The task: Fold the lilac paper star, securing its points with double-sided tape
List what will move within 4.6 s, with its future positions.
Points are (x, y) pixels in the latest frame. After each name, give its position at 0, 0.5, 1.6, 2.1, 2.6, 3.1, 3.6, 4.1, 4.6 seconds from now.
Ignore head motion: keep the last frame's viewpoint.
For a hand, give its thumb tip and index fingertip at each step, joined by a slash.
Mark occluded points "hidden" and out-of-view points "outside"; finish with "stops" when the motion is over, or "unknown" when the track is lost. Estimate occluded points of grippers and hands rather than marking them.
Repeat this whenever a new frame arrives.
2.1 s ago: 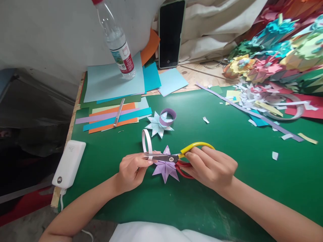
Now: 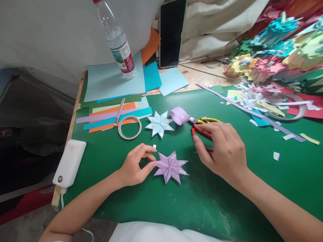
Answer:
small piece of white tape: (154, 147) (158, 153) (162, 163) stops
left hand: (155, 162)/(156, 153) (157, 164)/(160, 160) (160, 162)/(162, 163) (156, 163)/(165, 164) (157, 163)/(164, 164) (157, 165)/(164, 165) (158, 162)/(161, 163) stops
right hand: (194, 137)/(197, 129) (166, 163)/(167, 164) (164, 164)/(165, 165) (168, 161)/(168, 165) stops

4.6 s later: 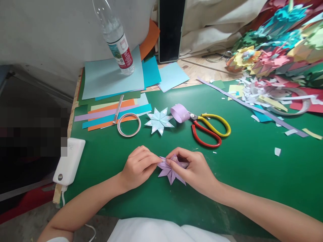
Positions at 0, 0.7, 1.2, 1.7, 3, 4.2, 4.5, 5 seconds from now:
lilac paper star: (173, 167) (172, 169) (170, 170) (170, 173) (174, 174) (175, 174) (176, 174) (177, 175)
small piece of white tape: (164, 159) (163, 159) (163, 161) (164, 163) (164, 165) (164, 166) stops
left hand: (158, 159)/(160, 162) (158, 160)/(162, 162) (159, 161)/(163, 163) (159, 161)/(164, 162) (163, 165)/(161, 168) (161, 168)/(162, 168) (162, 167)/(162, 169) (162, 170)/(164, 170)
right hand: (167, 158)/(167, 163) (167, 158)/(166, 163) (166, 159)/(165, 164) (165, 161)/(164, 166) (166, 162)/(167, 169) (167, 165)/(168, 168) (164, 164)/(166, 169) (165, 163)/(168, 169)

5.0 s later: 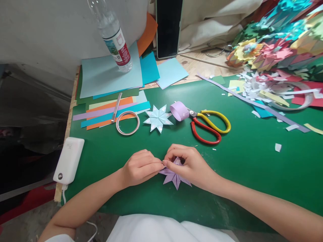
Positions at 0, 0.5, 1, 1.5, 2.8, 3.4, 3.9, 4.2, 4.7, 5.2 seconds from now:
lilac paper star: (176, 173) (176, 173) (177, 173) (176, 175) (172, 175) (170, 174) stops
left hand: (161, 168)/(163, 168) (161, 169)/(164, 169) (161, 167)/(163, 170) (162, 167)/(164, 168) (159, 159)/(158, 153) (161, 162)/(159, 168) (161, 165)/(158, 171) (161, 165)/(158, 171) (159, 160)/(155, 167) (159, 160)/(158, 166)
right hand: (164, 161)/(167, 167) (164, 160)/(167, 167) (165, 159)/(167, 167) (165, 161)/(167, 168) (166, 163)/(166, 165) (167, 165)/(170, 172) (169, 171)/(169, 176) (169, 170)/(171, 177) (170, 170)/(170, 176) (166, 160)/(166, 163)

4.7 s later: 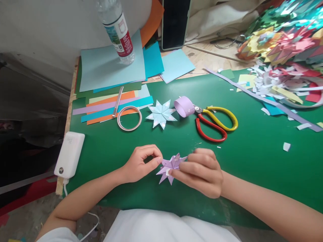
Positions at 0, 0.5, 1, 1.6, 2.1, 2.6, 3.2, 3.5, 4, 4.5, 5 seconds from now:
scissors with red and yellow handles: (206, 116) (206, 116) (206, 116) (206, 116) (206, 116) (206, 116) (206, 116) (206, 116) (206, 116) (212, 116) (201, 149)
roll of double-sided tape: (130, 118) (130, 118) (130, 118) (130, 118) (130, 118) (130, 118) (130, 118) (130, 118) (129, 119) (135, 119) (145, 137)
lilac paper star: (172, 168) (173, 169) (172, 169) (173, 170) (170, 166) (171, 168) (168, 159) (166, 162) (170, 154) stops
left hand: (161, 157)/(158, 164) (162, 157)/(161, 163) (162, 157)/(161, 164) (165, 160)/(163, 162) (162, 156)/(160, 161) (161, 157)/(159, 163) (160, 153)/(156, 154) (161, 153)/(153, 148) (134, 128)/(135, 128) (138, 133)/(135, 128) (150, 156)/(148, 145)
right hand: (174, 168)/(173, 174) (169, 157)/(169, 160) (167, 157)/(168, 160) (169, 155)/(169, 158) (167, 155)/(169, 144) (166, 157)/(165, 160) (170, 153)/(171, 151) (169, 156)/(170, 158) (199, 127)/(199, 120) (220, 123)/(220, 117) (189, 147)/(206, 142)

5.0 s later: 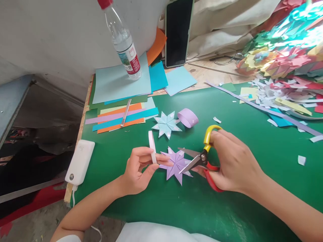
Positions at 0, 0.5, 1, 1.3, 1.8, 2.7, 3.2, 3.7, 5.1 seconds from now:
scissors with red and yellow handles: (206, 160) (190, 164) (191, 164) (217, 130) (217, 123) (222, 125) stops
roll of double-sided tape: (152, 147) (159, 154) (156, 149) (130, 123) stops
lilac paper star: (176, 164) (176, 164) (176, 164) (176, 164) (176, 164) (172, 173) (177, 173) stops
small piece of white tape: hidden hidden hidden hidden (147, 133) (160, 148) (167, 166) (169, 165) (172, 164)
left hand: (156, 166)/(155, 155) (161, 178)/(168, 179) (158, 172)/(163, 178) (135, 138)/(140, 139) (146, 141)/(149, 137) (163, 159)/(160, 152) (162, 167)/(168, 170) (168, 164)/(170, 166) (167, 166)/(172, 164)
right hand: (194, 158)/(210, 153) (186, 159)/(193, 157) (189, 156)/(204, 161) (210, 129)/(226, 129) (217, 127)/(228, 122) (171, 169)/(172, 158) (172, 165)/(175, 167) (172, 165)/(175, 166) (175, 163)/(176, 168)

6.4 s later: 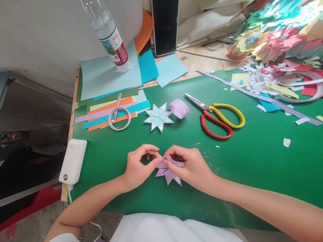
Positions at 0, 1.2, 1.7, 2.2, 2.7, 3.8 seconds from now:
scissors with red and yellow handles: (213, 114) (213, 114) (210, 115) (211, 122) (189, 153) (183, 150)
roll of double-sided tape: (119, 118) (119, 119) (135, 121) (139, 130) (146, 138) (149, 140)
lilac paper star: (170, 168) (171, 155) stops
left hand: (160, 157)/(157, 152) (125, 128)/(126, 128) (134, 139)/(136, 139) (142, 148)/(144, 143) (150, 156)/(151, 146) (150, 159)/(157, 161)
right hand: (165, 159)/(165, 162) (198, 128)/(194, 120) (209, 123)/(216, 112) (205, 123)/(217, 114) (189, 146)/(194, 147) (183, 145)/(186, 142)

